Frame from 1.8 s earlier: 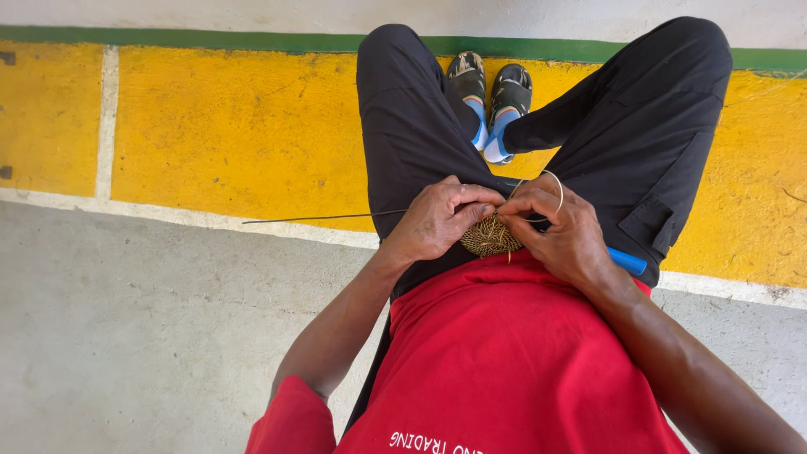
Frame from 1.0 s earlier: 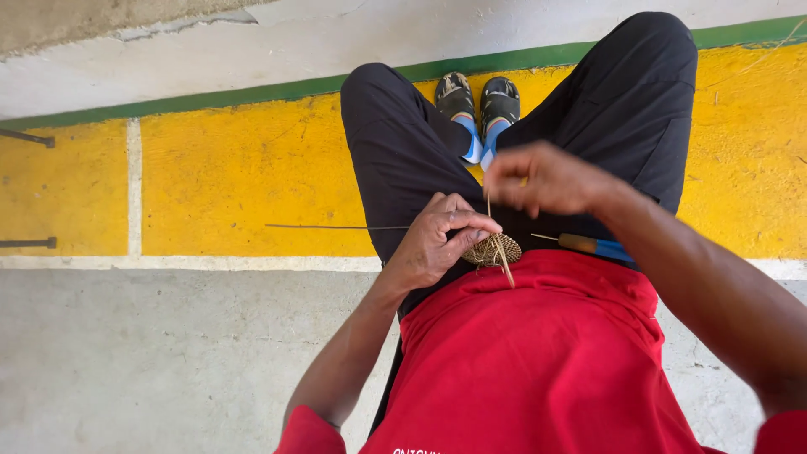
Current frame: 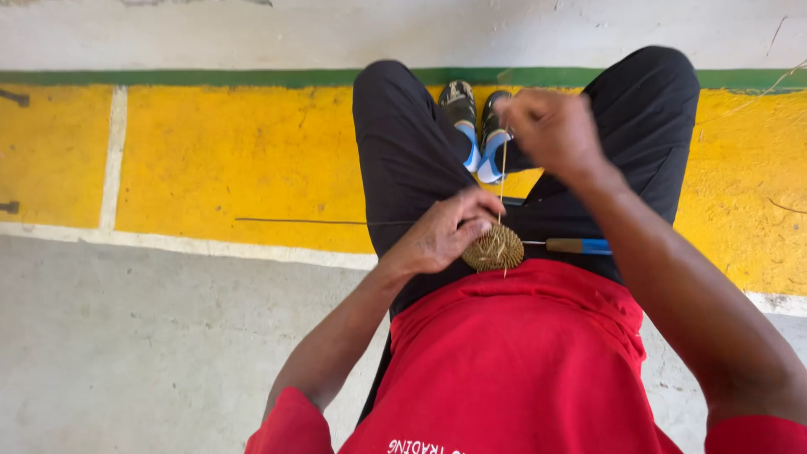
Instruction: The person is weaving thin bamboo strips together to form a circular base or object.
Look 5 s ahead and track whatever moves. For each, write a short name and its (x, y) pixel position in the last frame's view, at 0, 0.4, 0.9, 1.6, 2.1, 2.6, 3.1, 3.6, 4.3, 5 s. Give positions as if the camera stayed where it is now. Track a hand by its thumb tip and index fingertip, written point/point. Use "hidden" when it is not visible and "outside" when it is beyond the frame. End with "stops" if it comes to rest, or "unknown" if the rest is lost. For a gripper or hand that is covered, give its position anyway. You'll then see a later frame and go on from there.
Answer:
thin pale bamboo weaving strip: (503, 170) (532, 151) (545, 186) (517, 250) (509, 216) (506, 187) (545, 181) (535, 189) (531, 201) (507, 266)
left hand: (485, 221)/(496, 209) (488, 225)/(502, 221) (489, 225)/(503, 218) (493, 227)/(505, 219) (495, 225)/(506, 217) (491, 220)/(503, 211) (497, 228)/(511, 219) (496, 227)/(510, 220) (493, 225)/(508, 216) (495, 238)/(510, 230)
right hand: (511, 99)/(517, 115) (533, 225)/(538, 204) (516, 232)/(514, 223) (508, 214)/(504, 207) (510, 197)/(518, 200) (512, 134)/(525, 152) (525, 235)/(528, 215) (519, 236)/(520, 225) (509, 233)/(510, 225) (512, 229)/(497, 224)

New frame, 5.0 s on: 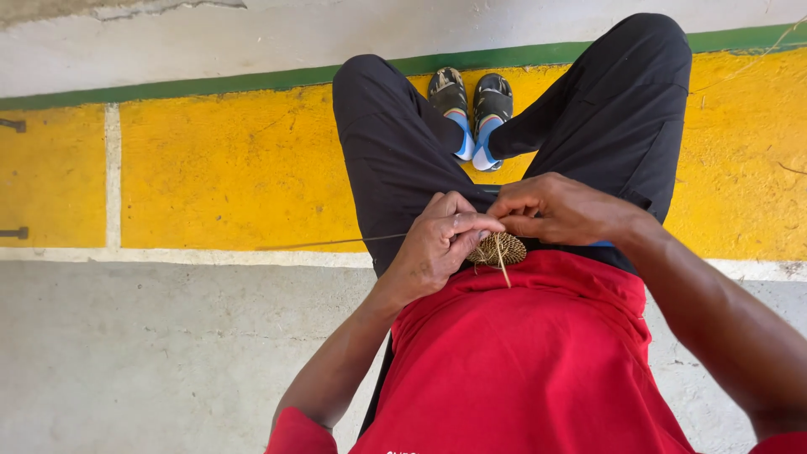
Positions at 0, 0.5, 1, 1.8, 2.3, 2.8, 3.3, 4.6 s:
round woven bamboo base: (498, 248) (497, 247) (502, 245) (495, 220) (498, 213) (501, 210) (504, 207) (495, 233)
thin pale bamboo weaving strip: (502, 262) (504, 205) (505, 166) (520, 210) (549, 126) (565, 169) (565, 138) (562, 171)
left hand: (487, 235)/(502, 226) (488, 225)/(499, 216) (487, 225)/(498, 217) (485, 247)/(489, 230) (485, 231)/(484, 211) (492, 215)/(488, 196) (491, 216)/(489, 198) (483, 241)/(484, 224)
right hand: (504, 224)/(489, 219) (522, 194)/(513, 181) (510, 89)/(540, 104) (516, 236)/(507, 210) (521, 232)/(512, 197) (516, 215)/(514, 193) (512, 217)/(512, 192) (514, 243)/(511, 226)

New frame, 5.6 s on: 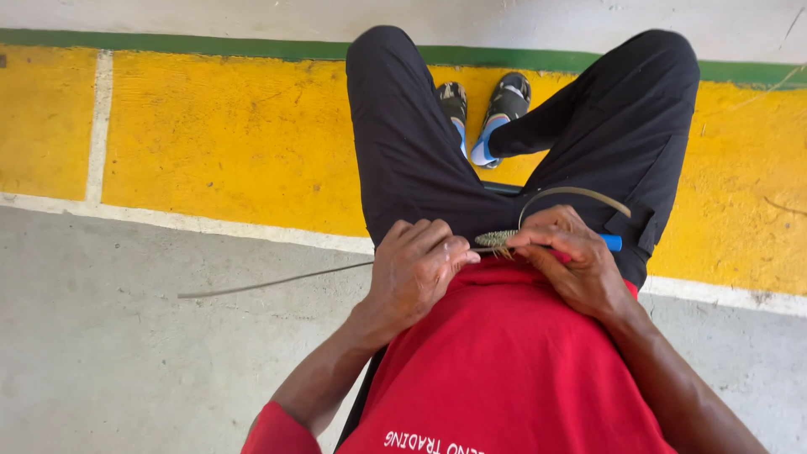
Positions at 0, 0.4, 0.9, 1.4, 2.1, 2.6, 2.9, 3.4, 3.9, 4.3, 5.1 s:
round woven bamboo base: (498, 240) (502, 246) (489, 248) (479, 251) (491, 255) (482, 250) (480, 249) (479, 252) (480, 253) (479, 256) (490, 253)
thin pale bamboo weaving strip: (567, 190) (565, 235) (560, 176) (540, 180) (506, 210) (500, 192) (517, 193) (513, 198) (513, 198) (499, 211) (495, 265)
left hand: (479, 264)/(464, 256) (486, 265)/(459, 264) (462, 246)/(449, 238) (468, 233)/(473, 231) (481, 241)/(483, 234) (473, 228)/(486, 220) (474, 228)/(488, 220) (474, 229)/(486, 220) (473, 230)/(485, 220) (471, 228)/(482, 219) (480, 239)/(494, 228)
right hand: (520, 254)/(516, 241) (523, 266)/(513, 258) (516, 255)/(519, 236) (505, 252)/(508, 240) (519, 188)/(515, 197) (506, 235)/(505, 222) (501, 241)/(500, 230) (495, 240)/(496, 233) (493, 237)/(494, 229) (489, 240)/(491, 228) (489, 229)/(486, 231)

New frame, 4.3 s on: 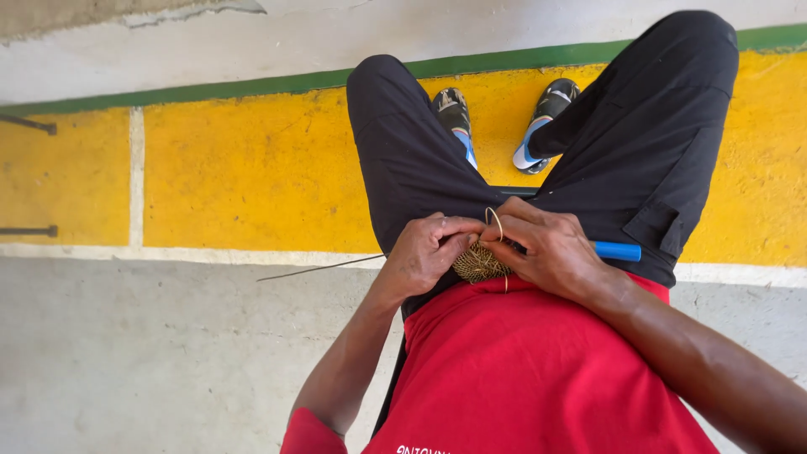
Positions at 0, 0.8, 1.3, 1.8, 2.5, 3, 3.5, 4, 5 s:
round woven bamboo base: (480, 261) (490, 257) (486, 258) (492, 255) (488, 259) (484, 261) (479, 262) (484, 264) (494, 276)
thin pale bamboo weaving strip: (494, 214) (498, 268) (515, 191) (492, 195) (504, 202) (505, 204) (501, 215) (508, 226) (519, 294)
left hand: (469, 234)/(480, 224) (479, 244)/(491, 231) (477, 237)/(489, 229) (476, 237)/(489, 229) (477, 239)/(488, 231) (476, 236)/(487, 229) (473, 239)/(484, 230) (476, 246)/(486, 234) (478, 279)/(478, 271)
right hand: (488, 244)/(489, 232) (489, 233)/(487, 235) (493, 213)/(486, 212) (496, 123)/(519, 136) (508, 248)/(504, 231) (500, 247)/(496, 235) (491, 253)/(488, 240) (500, 252)/(500, 243) (494, 259)/(482, 250)

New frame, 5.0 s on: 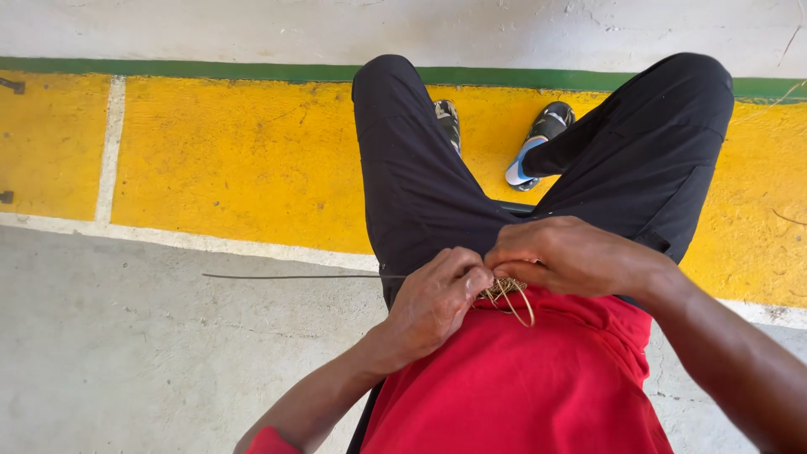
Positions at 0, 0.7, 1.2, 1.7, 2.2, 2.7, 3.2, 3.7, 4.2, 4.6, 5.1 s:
round woven bamboo base: (501, 286) (500, 280) (506, 274) (492, 253) (484, 256) (487, 260) (480, 263) (487, 274) (495, 264) stops
thin pale bamboo weaving strip: (525, 306) (487, 242) (487, 225) (480, 185) (516, 237) (508, 215) (482, 200) (487, 221) (530, 227) (523, 213) (534, 226)
left hand: (483, 288)/(485, 280) (487, 271)/(486, 263) (492, 267)/(490, 264) (479, 248)/(479, 241) (460, 273)/(464, 258) (464, 275)/(470, 260) (460, 269)/(457, 266) (482, 255)/(484, 251) (480, 250)/(494, 235) (475, 251)/(500, 231) (480, 252)/(503, 234)
right hand: (503, 269)/(490, 259) (504, 230)/(494, 231) (478, 174)/(506, 185) (509, 207)/(514, 201) (513, 274)/(512, 257) (507, 280)/(508, 261) (506, 278)/(501, 268) (510, 267)/(504, 248) (566, 207)/(551, 211) (526, 264)/(529, 235) (518, 265)/(519, 253)

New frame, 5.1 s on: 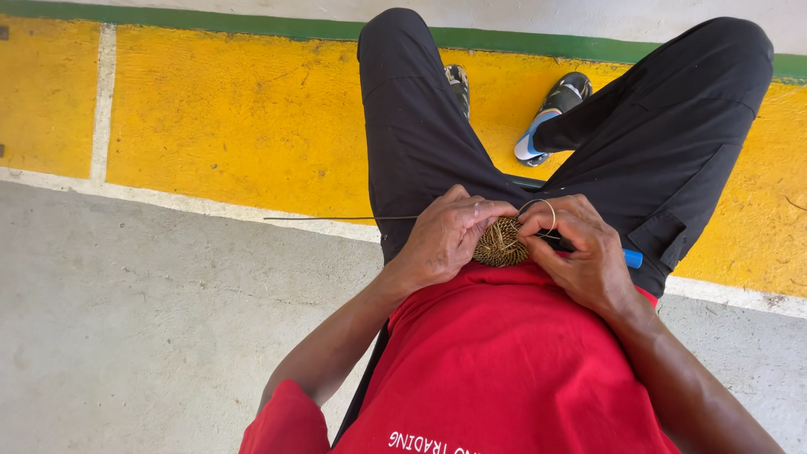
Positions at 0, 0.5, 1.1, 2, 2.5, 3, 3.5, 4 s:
round woven bamboo base: (501, 242) (494, 245) (512, 263) (513, 242) (507, 246) (503, 240) (500, 246) (500, 247)
thin pale bamboo weaving strip: (545, 202) (543, 210) (550, 270) (523, 221) (512, 194) (529, 214) (536, 211) (531, 221)
left hand: (486, 227)/(511, 209) (489, 228)/(507, 211) (495, 261)/(505, 248) (505, 233)/(511, 225) (501, 230)/(506, 226) (492, 223)/(515, 212) (493, 223)/(513, 215) (496, 230)/(516, 209)
right hand: (525, 242)/(527, 229) (515, 233)/(518, 225) (544, 238)/(532, 226) (521, 206)/(521, 217) (512, 127)/(532, 139) (535, 252)/(531, 237) (528, 240)/(529, 229) (524, 238)/(527, 225)

